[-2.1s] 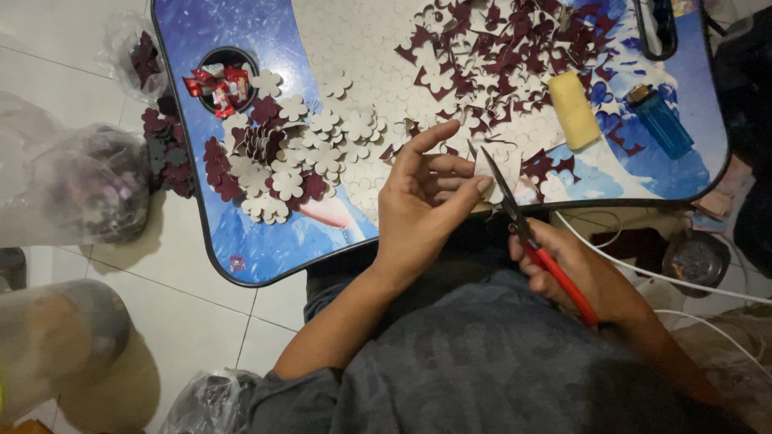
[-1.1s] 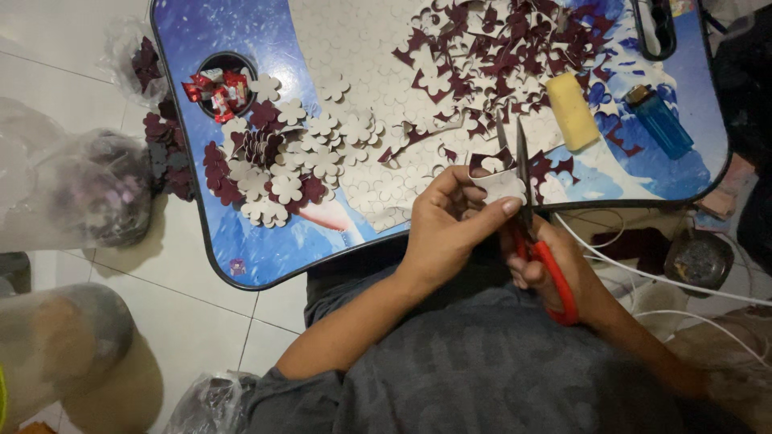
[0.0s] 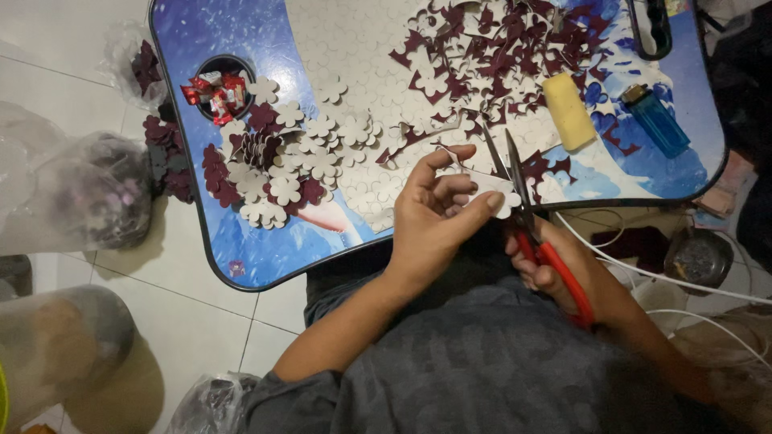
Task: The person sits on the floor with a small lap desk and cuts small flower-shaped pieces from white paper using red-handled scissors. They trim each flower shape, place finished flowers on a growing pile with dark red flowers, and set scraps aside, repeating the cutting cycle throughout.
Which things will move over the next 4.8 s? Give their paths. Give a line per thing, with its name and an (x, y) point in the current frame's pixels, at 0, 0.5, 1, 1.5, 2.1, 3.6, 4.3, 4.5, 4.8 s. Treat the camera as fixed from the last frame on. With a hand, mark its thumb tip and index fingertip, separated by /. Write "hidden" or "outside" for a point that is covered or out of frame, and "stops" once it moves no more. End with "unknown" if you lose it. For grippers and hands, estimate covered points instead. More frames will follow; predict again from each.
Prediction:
white paper flower piece: (496, 194) (495, 193) (483, 187) (473, 182) (477, 176) (488, 180) (494, 186) stops
left hand: (492, 202)/(469, 154) (492, 200)/(471, 156) (477, 193)/(453, 149) (468, 183)/(444, 137) (476, 185)/(445, 138) (470, 187)/(441, 136) (476, 195)/(455, 140) stops
right hand: (545, 271)/(510, 253) (540, 273)/(506, 246) (537, 275)/(517, 255) (526, 277)/(521, 265) (522, 265)/(514, 256) (532, 283)/(519, 263) (542, 283)/(509, 260) (531, 284)/(512, 256) (526, 282)/(517, 261)

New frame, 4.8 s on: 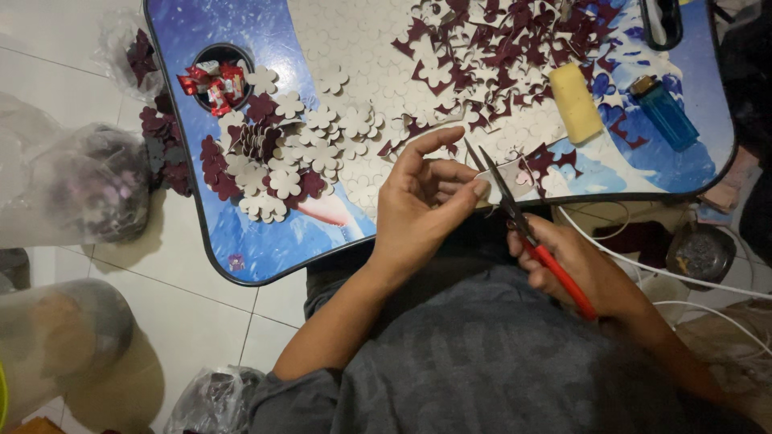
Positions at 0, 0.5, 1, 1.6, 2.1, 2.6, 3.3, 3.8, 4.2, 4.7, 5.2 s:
red-handled scissors: (526, 234) (532, 220) (533, 218) (533, 218) (530, 217) (534, 226) (532, 225) (531, 228) (529, 232) (527, 224) (528, 224)
white paper flower piece: (495, 182) (511, 180) (512, 181) (511, 182) (508, 178) (510, 194) (503, 192) (491, 188) (480, 183) (478, 168) (491, 182)
left hand: (479, 187)/(459, 131) (507, 201)/(495, 164) (512, 203)/(496, 180) (511, 202)/(495, 175) (505, 193)/(493, 164) (508, 202)/(504, 174) (497, 201)/(490, 166) (484, 192)/(473, 154) (470, 181)/(457, 141) (471, 175)/(446, 133) (489, 196)/(471, 149)
right hand: (528, 277)/(518, 255) (556, 269)/(503, 239) (545, 271)/(505, 240) (543, 268)/(499, 234) (528, 261)/(504, 234) (556, 275)/(493, 217) (547, 270)/(514, 250) (547, 269)/(517, 253) (539, 273)/(521, 258) (519, 262)/(520, 251) (537, 271)/(503, 238)

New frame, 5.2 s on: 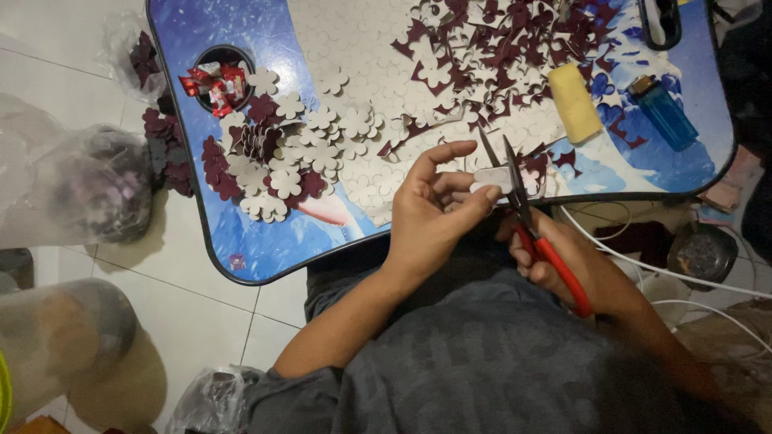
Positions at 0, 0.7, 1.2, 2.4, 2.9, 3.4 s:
white paper flower piece: (491, 182) (489, 180) (482, 181) (500, 177) (500, 175) (516, 195)
left hand: (489, 196)/(471, 149) (482, 187)/(465, 142) (475, 180)/(453, 134) (495, 194)/(486, 184) (493, 185)/(483, 168) (505, 193)/(504, 178)
right hand: (537, 271)/(504, 238) (542, 272)/(519, 247) (534, 275)/(523, 257) (532, 263)/(497, 240) (527, 257)/(502, 242) (555, 265)/(500, 228)

